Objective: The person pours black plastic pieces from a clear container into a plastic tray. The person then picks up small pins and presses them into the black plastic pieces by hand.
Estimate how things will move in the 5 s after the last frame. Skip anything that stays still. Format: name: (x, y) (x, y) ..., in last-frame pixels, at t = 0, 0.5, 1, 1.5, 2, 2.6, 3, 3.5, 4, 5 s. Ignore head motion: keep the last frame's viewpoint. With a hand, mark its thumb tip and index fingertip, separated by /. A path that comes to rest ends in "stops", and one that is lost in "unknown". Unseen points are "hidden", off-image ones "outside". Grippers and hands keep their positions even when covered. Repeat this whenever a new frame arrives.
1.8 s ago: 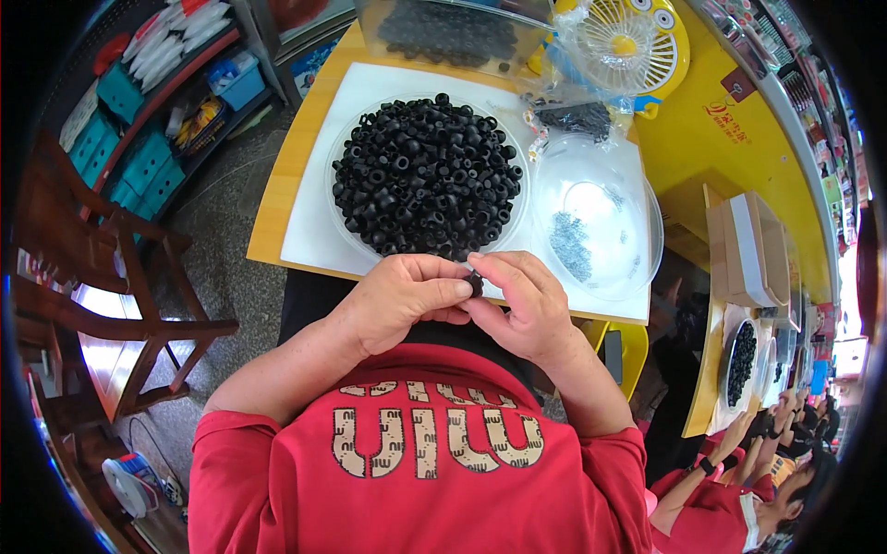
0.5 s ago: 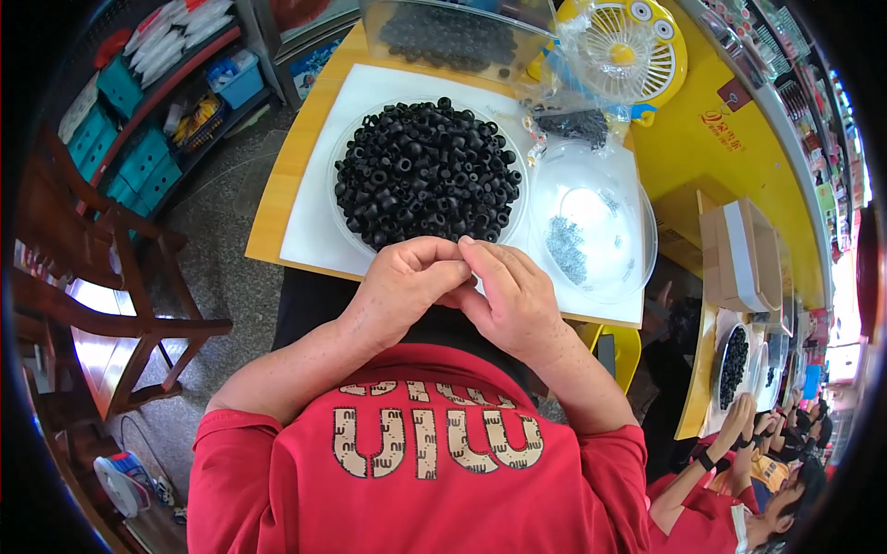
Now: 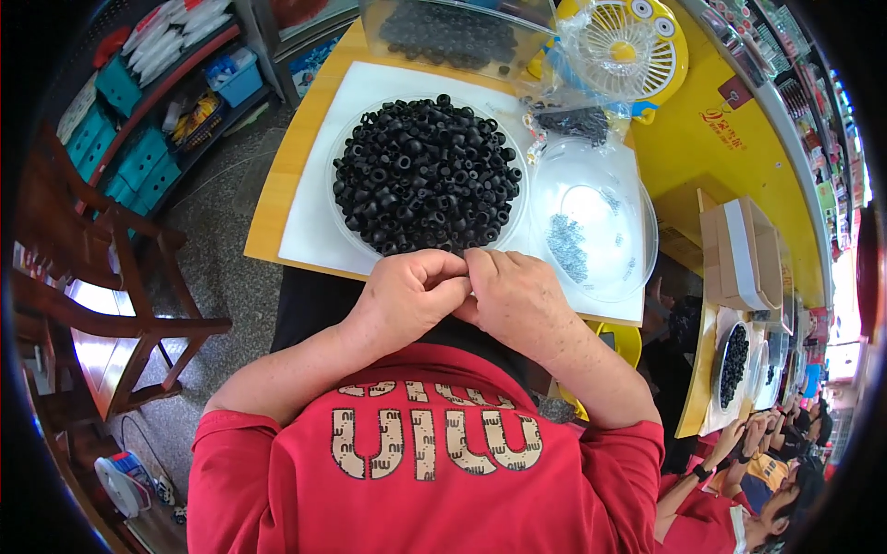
black plastic piece with insert: hidden hidden (461, 281) (463, 288) (460, 294) stops
left hand: (466, 278)/(472, 277) (475, 300)/(474, 304) (467, 288)/(468, 284) (467, 292)/(470, 291) (466, 301)/(452, 299) (465, 301)/(456, 302) (467, 306)/(443, 310) (462, 298)/(457, 296) (461, 309)/(444, 307) (457, 304)/(452, 299)
right hand: (467, 296)/(481, 269) (468, 313)/(479, 288) (464, 291)/(466, 244) (456, 302)/(482, 279) (457, 313)/(478, 292) (460, 308)/(494, 293) (464, 316)/(487, 302) (461, 303)/(491, 290) (457, 314)/(488, 298) (453, 309)/(480, 297)

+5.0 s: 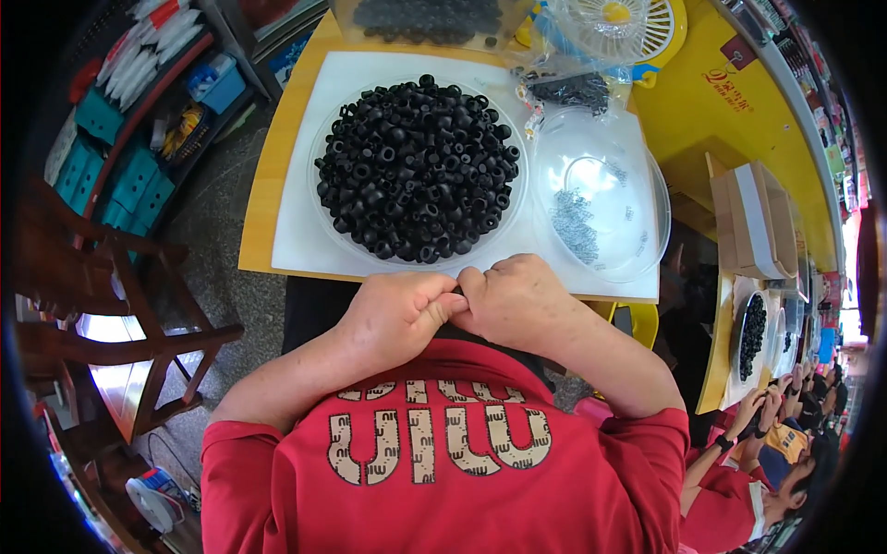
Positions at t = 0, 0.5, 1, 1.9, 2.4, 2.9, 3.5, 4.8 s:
black plastic piece with insert: (459, 291) (443, 112) outside hidden hidden hidden hidden hidden
left hand: (459, 302)/(453, 296) (451, 279)/(461, 281) outside (434, 202)/(437, 178) (410, 190)/(425, 169) (428, 209)/(435, 191) (476, 139)/(479, 133) (435, 261)/(446, 239)
right hand: (456, 306)/(483, 290) (457, 296)/(460, 263) (582, 244)/(585, 227) (629, 221)/(625, 212) (593, 209)/(588, 202) (603, 208)/(592, 195) (611, 216)/(604, 205) (581, 199)/(575, 189)

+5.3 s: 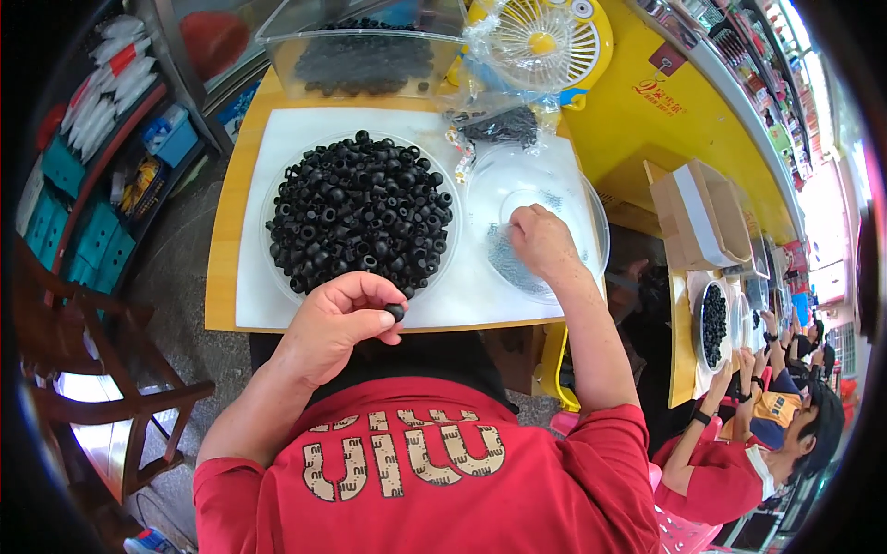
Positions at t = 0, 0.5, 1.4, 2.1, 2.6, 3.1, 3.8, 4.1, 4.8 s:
round black plastic piece: (395, 313) (407, 296) (419, 334) (381, 312) (397, 321) (406, 323) (399, 305) (408, 311) (413, 320)
small metal spring pin: hidden (436, 299) (428, 327) (414, 318) (404, 311) hidden hidden hidden hidden
small black plastic pin: hidden hidden hidden (423, 248) (406, 307) (411, 315) (398, 295) hidden hidden
left hand: (392, 314)/(400, 296) (400, 292)/(403, 279) (412, 332)/(422, 316) (375, 308)/(382, 293) (398, 320)/(400, 303) (406, 319)/(404, 299) (393, 304)/(387, 279) (403, 307)/(395, 281) (415, 327)/(414, 321)
right hand: (520, 225)/(520, 223) (455, 295)/(454, 285) (424, 339)/(434, 318) (432, 243)/(428, 235) (422, 304)/(413, 296) (424, 312)/(415, 305) (409, 324)/(400, 284) (411, 325)/(406, 280) (423, 327)/(422, 295)

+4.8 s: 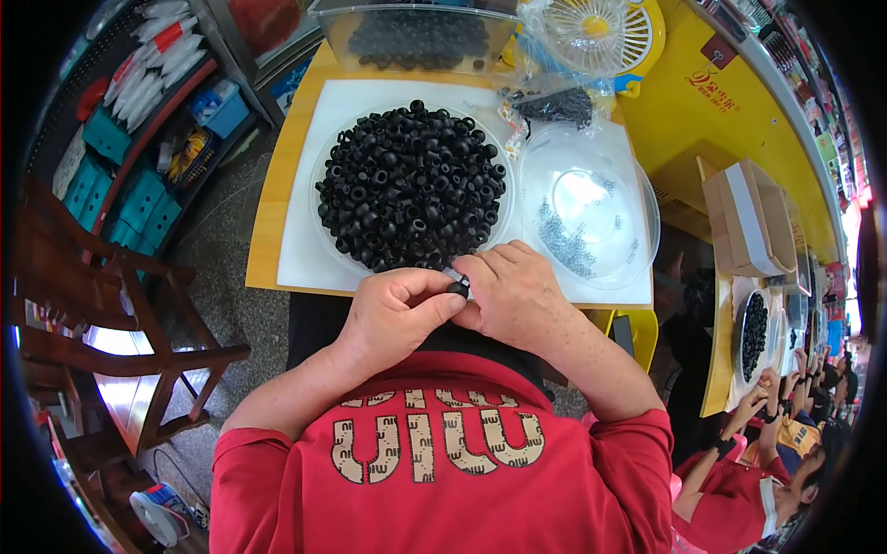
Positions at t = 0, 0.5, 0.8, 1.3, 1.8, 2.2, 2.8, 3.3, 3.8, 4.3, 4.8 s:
round black plastic piece: (457, 289) (458, 288) (456, 286) (458, 290) (457, 277) (456, 266) (460, 277) (455, 290) (460, 299) (465, 309) (466, 308)
left hand: (458, 296)/(458, 291) (461, 294)/(462, 291) (458, 292)/(462, 288) (461, 296)/(463, 292) (462, 284)/(462, 280) (457, 269)/(462, 256) (458, 280)/(465, 271) (470, 299)/(467, 298) (469, 293)/(479, 298) (473, 314)/(466, 318) (475, 317)/(460, 316)
right hand: (467, 298)/(468, 264) (461, 299)/(484, 285) (458, 295)/(479, 279) (463, 303)/(485, 289) (458, 292)/(485, 279) (461, 282)/(475, 259) (456, 287)/(472, 258) (464, 303)/(467, 268) (451, 303)/(455, 269) (458, 321)/(453, 288) (459, 323)/(454, 281)

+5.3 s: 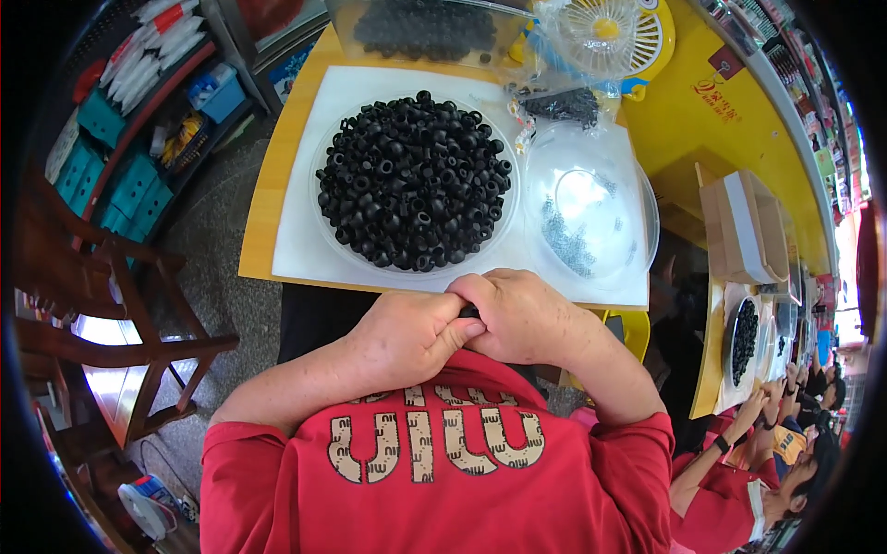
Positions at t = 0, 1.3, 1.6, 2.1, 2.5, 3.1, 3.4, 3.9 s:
round black plastic piece: (468, 312) (466, 304) (467, 307) (451, 285) (449, 295) (443, 291) (440, 288) (445, 282)
left hand: (480, 324)/(466, 316) (474, 313)/(459, 313) (474, 316)/(463, 312) (446, 286)/(467, 293) (442, 279)/(456, 294) (437, 291)/(447, 279) (437, 290)/(446, 275) (442, 278)/(452, 268)
right hand: (464, 327)/(462, 288) (454, 324)/(458, 278) (455, 323)/(454, 275) (456, 315)/(444, 258) (464, 291)/(453, 276) stops

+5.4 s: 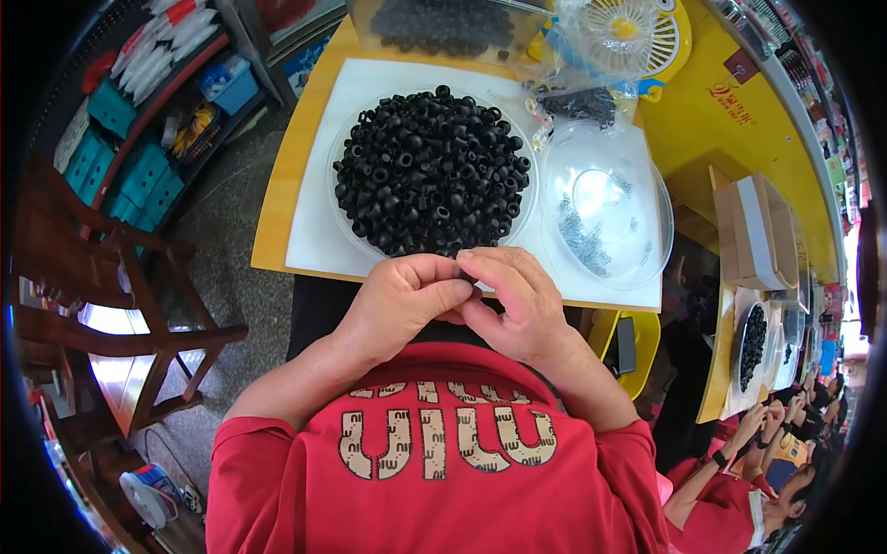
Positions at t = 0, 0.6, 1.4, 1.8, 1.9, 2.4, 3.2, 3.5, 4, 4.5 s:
round black plastic piece: (467, 278) (465, 278) (483, 297) (478, 292) (478, 286) (469, 274) (464, 265) (466, 271) (460, 272) (459, 274)
left hand: (466, 276)/(479, 272) (466, 281)/(473, 272) (491, 309)/(488, 301) (486, 303)/(474, 302) (487, 296)/(477, 295) (478, 277)/(480, 272) (467, 268)/(471, 260) (470, 275)/(482, 263) (456, 274)/(473, 255) (457, 276)/(471, 258)
right hand: (471, 288)/(471, 256) (463, 298)/(464, 254) (489, 308)/(500, 285) (480, 307)/(500, 293) (479, 301)/(498, 288) (480, 287)/(477, 241) (471, 289)/(467, 227) (478, 273)/(464, 236) (487, 268)/(481, 251) (487, 274)/(483, 261)

